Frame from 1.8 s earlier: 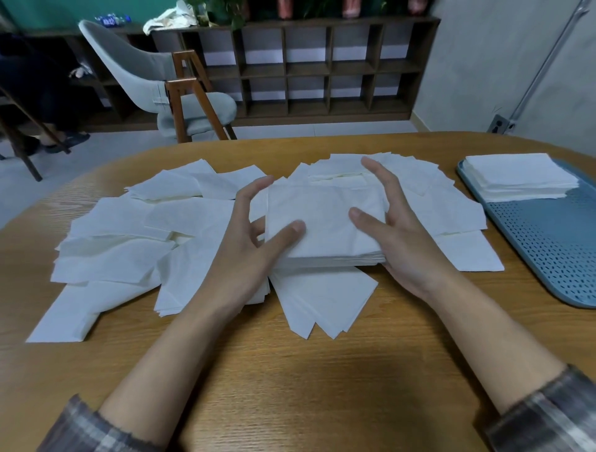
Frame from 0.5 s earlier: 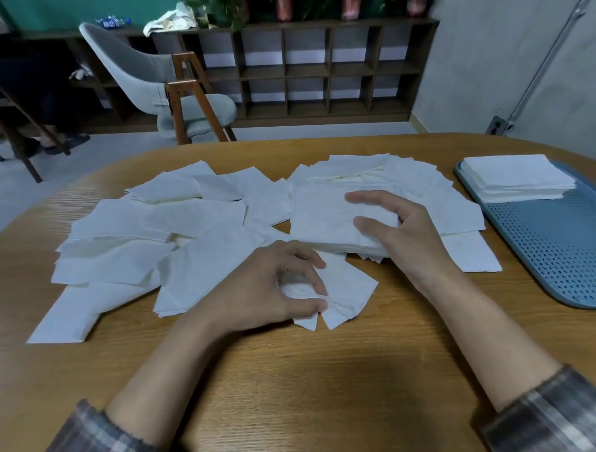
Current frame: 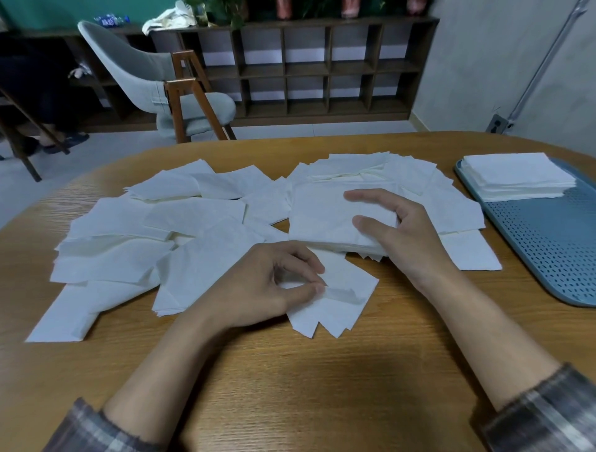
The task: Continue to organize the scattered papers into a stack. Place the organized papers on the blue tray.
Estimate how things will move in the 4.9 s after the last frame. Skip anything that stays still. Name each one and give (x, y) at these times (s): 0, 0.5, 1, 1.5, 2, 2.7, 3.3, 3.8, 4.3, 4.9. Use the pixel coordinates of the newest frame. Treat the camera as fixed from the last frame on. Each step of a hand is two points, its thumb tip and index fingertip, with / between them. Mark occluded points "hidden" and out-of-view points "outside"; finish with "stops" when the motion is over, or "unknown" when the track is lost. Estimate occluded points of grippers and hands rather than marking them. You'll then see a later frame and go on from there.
thick stack of white paper napkins: (337, 217) (366, 238) (367, 239) (325, 245) (322, 227) (322, 232) (317, 235) (315, 240) (418, 194) (563, 199)
white paper napkin: (333, 287) (316, 238) (316, 221) (316, 231) hidden hidden hidden hidden hidden hidden
left hand: (321, 284)/(324, 290) (287, 216)/(295, 224) (291, 219)/(270, 183) (285, 215)/(265, 185) (281, 205)/(254, 175) (288, 217)/(300, 185) (306, 239)/(311, 212) (305, 244)/(308, 222) (406, 200)/(403, 148) (528, 210)/(513, 172)
right hand: (358, 217)/(347, 195) (356, 207)/(337, 210) (355, 203)/(346, 195) (339, 221)/(329, 186) (344, 212)/(340, 169) (327, 230)/(340, 163) (324, 246)/(319, 201) (323, 248)/(318, 207) (430, 205)/(433, 158) (585, 206)/(588, 175)

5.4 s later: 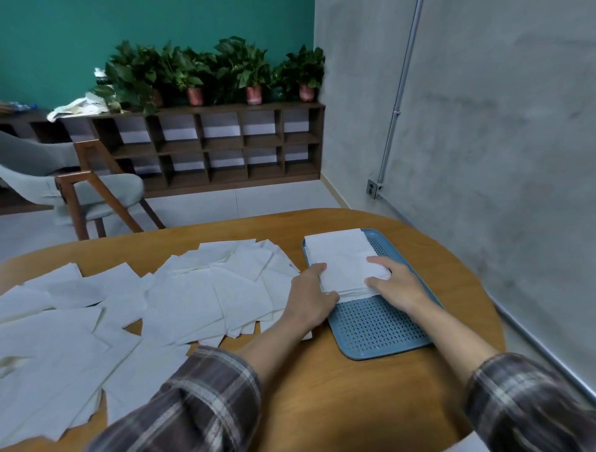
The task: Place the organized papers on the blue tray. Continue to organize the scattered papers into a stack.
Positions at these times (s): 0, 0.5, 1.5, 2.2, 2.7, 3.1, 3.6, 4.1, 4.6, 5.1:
thick stack of white paper napkins: (354, 276) (349, 276) (340, 281) stops
thin stack of white paper napkins: hidden hidden hidden (184, 328) (176, 331) (166, 336) (210, 305) (205, 301) (209, 297) (202, 300)
white paper napkin: hidden hidden hidden hidden hidden hidden (182, 336) (197, 331) (200, 333) (170, 347)
left hand: (333, 291)/(321, 262) (344, 278)/(331, 248) (305, 301)/(304, 265) (177, 344)/(176, 330) (155, 327)/(162, 326) (141, 317)/(137, 305) (182, 347)/(182, 331) (185, 340)/(188, 339) (188, 338)/(192, 338) (162, 342)/(164, 344)
right hand: (368, 279)/(367, 257) (354, 272)/(355, 245) (327, 283)/(326, 257) (199, 343)/(196, 322) (178, 339)/(183, 318) (181, 324)/(190, 288) (228, 299)/(215, 293) (229, 306)/(206, 288) (235, 304)/(212, 285) (225, 305)/(204, 290)

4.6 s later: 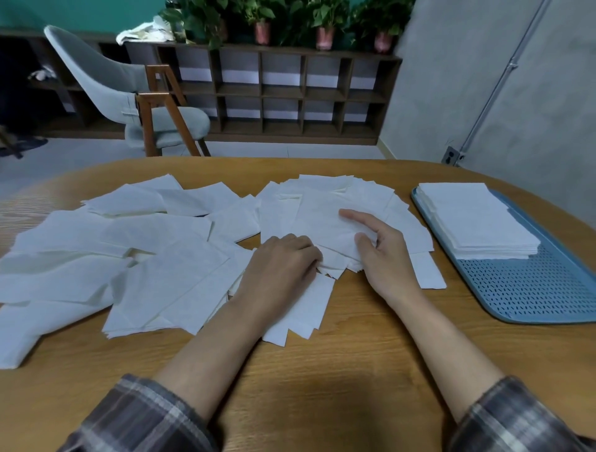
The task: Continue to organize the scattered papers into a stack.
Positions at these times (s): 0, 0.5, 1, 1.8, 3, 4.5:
thin stack of white paper napkins: (333, 226) (333, 225) (326, 221) (335, 261) (340, 234) (316, 251)
white paper napkin: (322, 261) (315, 264) (307, 253) (303, 253) hidden hidden
white paper napkin: hidden hidden (292, 295) (292, 295) (298, 291) (313, 246)
left hand: (307, 265)/(313, 264) (303, 258)/(309, 260) (296, 239)/(304, 242) (297, 233)/(288, 197) (331, 284)/(310, 260) (293, 228)/(289, 218)
right hand: (362, 237)/(340, 212) (358, 235)/(338, 214) (340, 237)/(327, 228) (329, 244)/(321, 230) (359, 234)/(346, 221) (325, 238)/(335, 206)

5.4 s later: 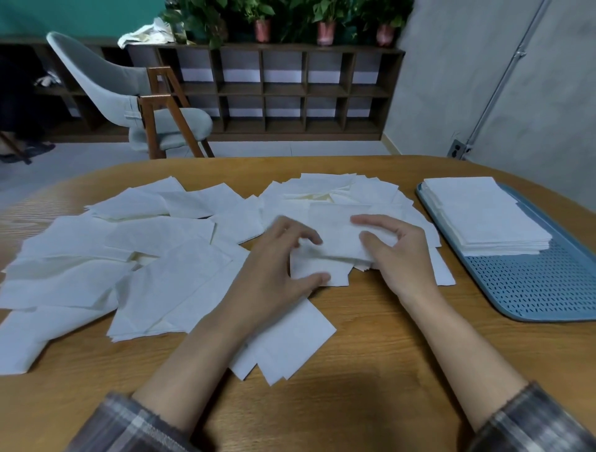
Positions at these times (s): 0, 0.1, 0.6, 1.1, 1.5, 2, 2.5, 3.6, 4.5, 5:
thin stack of white paper napkins: (343, 233) (341, 234) (335, 228) (356, 236) (357, 255) (328, 252) (327, 242) (340, 229) stops
white paper napkin: (321, 270) (327, 273) (324, 256) (314, 250) (317, 227) (323, 246) hidden hidden hidden hidden
white paper napkin: hidden hidden hidden hidden hidden hidden hidden (321, 269) (329, 286) (330, 280)
left hand: (327, 276)/(318, 244) (334, 292)/(331, 269) (320, 247)/(322, 251) (321, 233)/(314, 214) (300, 227)/(283, 198) (306, 234)/(293, 202) (311, 232)/(303, 206) (332, 282)/(329, 278) (349, 313)/(342, 284) (325, 267)/(326, 272)
right hand: (364, 234)/(351, 219) (364, 236)/(349, 218) (357, 230)/(338, 217) (331, 240)/(328, 243) (352, 226)/(348, 222) (331, 239)/(338, 206) (340, 236)/(348, 195) (361, 236)/(347, 211) (366, 238)/(348, 214) (369, 238)/(347, 215)

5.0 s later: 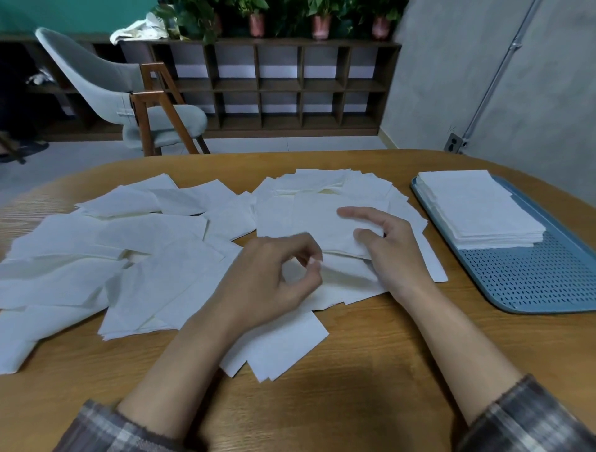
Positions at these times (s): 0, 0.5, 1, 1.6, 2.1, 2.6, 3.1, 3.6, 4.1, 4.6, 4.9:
thin stack of white paper napkins: (335, 226) (366, 237) (346, 254) (317, 246) (323, 237) (337, 234) (332, 232) (331, 233) (335, 241) (324, 246) (322, 245)
white paper napkin: (321, 275) (319, 245) (299, 232) (313, 248) hidden hidden hidden hidden hidden hidden hidden
white paper napkin: (354, 287) (354, 287) (354, 287) (354, 287) (354, 287) (337, 284) (342, 282) (344, 264) (328, 243) (317, 244) hidden
left hand: (316, 262)/(317, 267) (296, 226)/(296, 219) (288, 222)/(275, 200) (304, 236)/(292, 211) (304, 230)/(282, 192) (345, 307)/(346, 279) (332, 298)/(317, 284) (311, 255)/(308, 259) (281, 232)/(290, 240) (287, 221)/(287, 216) (289, 227)/(289, 220)
right hand: (361, 232)/(340, 210) (333, 225)/(330, 233) (339, 223)/(335, 224) (321, 238)/(330, 195) (338, 227)/(342, 197) (359, 231)/(340, 218) (358, 230)/(341, 213) (355, 227)/(336, 216) (361, 204)/(332, 214) (335, 225)/(330, 208) (332, 230)/(333, 194)

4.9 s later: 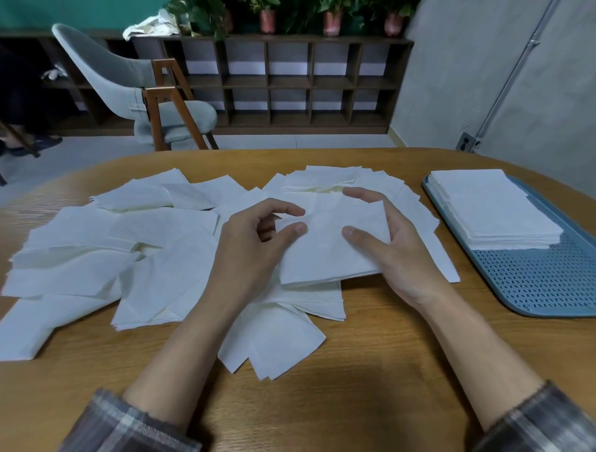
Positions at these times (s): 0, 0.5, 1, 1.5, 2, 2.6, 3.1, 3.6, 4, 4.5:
thin stack of white paper napkins: (333, 242) (330, 238) (340, 229) (353, 235) (338, 233) (330, 232) (327, 238) (344, 229) (342, 229) (359, 237)
white paper napkin: (309, 296) (309, 296) (317, 290) (330, 258) (318, 246) (314, 257) hidden hidden hidden hidden
white paper napkin: hidden hidden hidden (325, 306) (325, 306) (325, 306) (325, 306) (331, 312) (332, 310) (317, 265)
left hand: (301, 223)/(301, 216) (314, 239)/(293, 196) (331, 310)/(321, 293) (326, 251)/(326, 250) (301, 219)/(290, 198) (308, 224)/(296, 205) (307, 226)/(289, 195) (330, 293)/(324, 271) (331, 286)/(326, 287) (314, 232)/(307, 222)
right hand: (344, 227)/(346, 191) (347, 237)/(335, 222) (362, 228)/(348, 212) (351, 218)/(330, 224) (346, 227)/(343, 215) (330, 242)/(337, 191) (341, 230)/(342, 194) (368, 228)/(353, 211) (366, 230)/(351, 214) (340, 232)/(332, 230)

